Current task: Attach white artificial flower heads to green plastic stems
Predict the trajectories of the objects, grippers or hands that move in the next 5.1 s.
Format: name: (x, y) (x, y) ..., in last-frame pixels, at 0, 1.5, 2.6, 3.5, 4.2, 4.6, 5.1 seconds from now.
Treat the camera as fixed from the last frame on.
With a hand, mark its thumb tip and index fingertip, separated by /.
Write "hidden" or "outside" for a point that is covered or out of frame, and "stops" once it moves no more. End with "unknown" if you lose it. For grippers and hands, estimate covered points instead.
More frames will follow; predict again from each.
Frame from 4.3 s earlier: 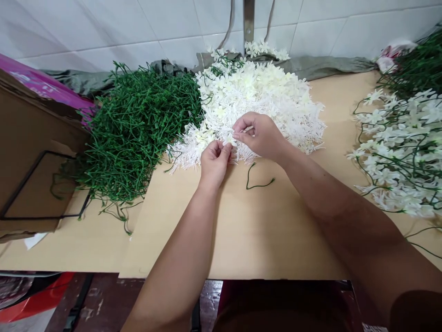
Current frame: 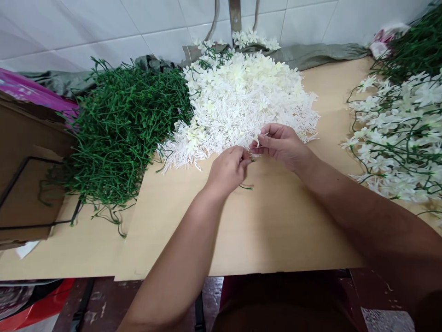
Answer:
green forked plastic stem: (245, 186) (233, 178) (232, 181) (238, 176) (239, 139) (229, 162) (247, 202)
white artificial flower head: (257, 140) (242, 150) (242, 150) (242, 153) (245, 161) (245, 160) (257, 182)
left hand: (245, 161)/(247, 164) (248, 148)/(236, 156) (250, 147)/(238, 159) (250, 148)/(239, 161) (243, 146)/(243, 142) (235, 147)/(235, 164) (263, 205)/(262, 212)
right hand: (257, 139)/(261, 140) (238, 156)/(248, 150) (236, 156)/(247, 153) (238, 158)/(248, 153) (250, 126)/(263, 129) (246, 145)/(253, 151) (247, 162)/(248, 163)

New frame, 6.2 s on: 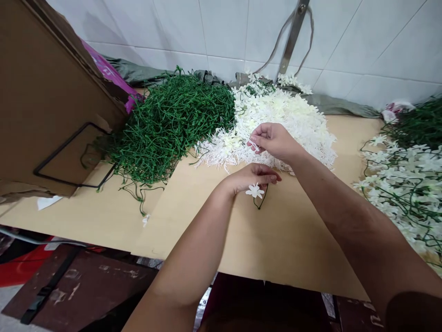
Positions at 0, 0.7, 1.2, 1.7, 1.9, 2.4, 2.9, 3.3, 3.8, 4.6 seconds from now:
white artificial flower head: (255, 191) (251, 180) stops
white artificial flower head: hidden hidden hidden hidden hidden hidden hidden hidden (227, 146) (260, 141)
left hand: (281, 182)/(280, 181) (265, 148)/(257, 156) (258, 145)/(252, 153) (258, 147)/(251, 153) (260, 147)/(251, 153) (248, 146)/(241, 152) (266, 152)/(259, 152) (260, 143)/(251, 146) (282, 182)/(272, 186) (258, 145)/(256, 145)
right hand: (245, 141)/(252, 141) (250, 144)/(260, 144) (255, 147)/(260, 149) (255, 151)/(260, 155) (254, 153)/(261, 160) (244, 174)/(252, 179) (349, 101)/(370, 79) (253, 154)/(257, 155) (232, 151)/(233, 152) (255, 137)/(264, 138)

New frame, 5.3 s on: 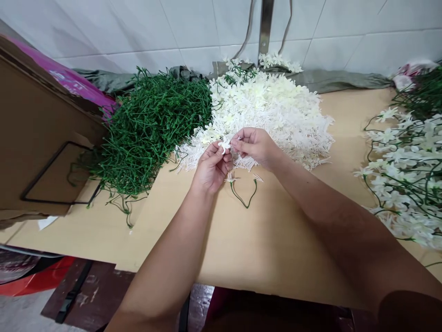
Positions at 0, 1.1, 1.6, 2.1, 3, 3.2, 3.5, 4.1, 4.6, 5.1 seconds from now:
green forked plastic stem: (247, 204) (247, 204) (247, 204) (247, 204) (247, 204) (247, 204) (250, 208) hidden hidden (218, 166)
white artificial flower head: (231, 179) (231, 179) (231, 179) (231, 179) (231, 179) hidden hidden hidden (240, 162) (229, 168)
white artificial flower head: (225, 147) (222, 148) (223, 148) (227, 145) (232, 138) (248, 133) (265, 173) (264, 164) (253, 158) (261, 157)
left hand: (230, 147)/(221, 147) (225, 150)/(222, 152) (226, 151)/(224, 152) (227, 144)/(221, 145) (228, 143)/(224, 150) (259, 174)/(247, 181) (262, 198)/(250, 194) (242, 177)/(240, 179) (234, 159)/(235, 157) (221, 138)/(219, 130)
right hand: (224, 144)/(233, 143) (226, 149)/(230, 151) (225, 147)/(229, 151) (225, 145)/(232, 145) (223, 138)/(236, 136) (236, 130)/(249, 132) (264, 175)/(271, 174) (261, 165)/(267, 164) (250, 158)/(256, 157) (260, 154)/(267, 154)

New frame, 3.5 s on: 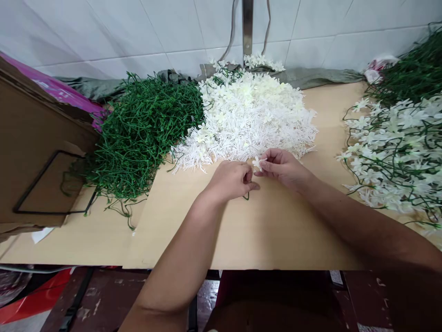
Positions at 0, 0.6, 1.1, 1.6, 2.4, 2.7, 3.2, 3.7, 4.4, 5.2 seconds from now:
green forked plastic stem: (247, 196) hidden hidden (213, 160) (202, 157) (198, 156) (220, 154) (197, 165) (239, 177) (239, 175)
white artificial flower head: hidden hidden (232, 156) (220, 161) (190, 155) (206, 149) (229, 173) (195, 189) (250, 182) (251, 178)
white artificial flower head: (258, 162) (255, 155) (245, 150) (252, 148) (248, 152) (248, 151) (247, 152) (232, 157) (241, 148) (240, 151)
left hand: (257, 187)/(246, 184) (237, 171)/(236, 172) (228, 154)/(229, 152) (214, 134)/(212, 127) (185, 125)/(184, 121) (193, 128)/(196, 137) (216, 134)/(218, 152) (198, 134)/(192, 161) (240, 150)/(234, 159) (242, 150)/(234, 158)
right hand: (256, 163)/(263, 163) (253, 155)/(258, 155) (242, 150)/(248, 150) (251, 145)/(258, 146) (247, 154)/(253, 152) (247, 153)/(253, 152) (249, 152)/(252, 152) (229, 159)/(236, 156) (244, 146)/(249, 147) (237, 154)/(245, 151)

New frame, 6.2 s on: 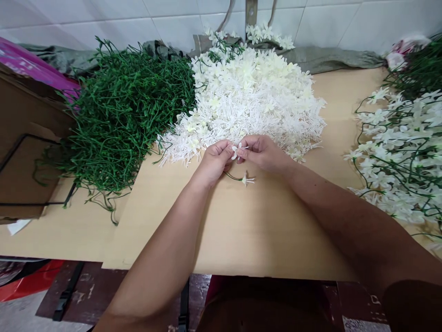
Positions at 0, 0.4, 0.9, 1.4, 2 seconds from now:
right hand: (230, 154)/(242, 158) (229, 154)/(242, 156) (231, 151)/(241, 155) (236, 147)/(241, 153) (233, 156)/(243, 154)

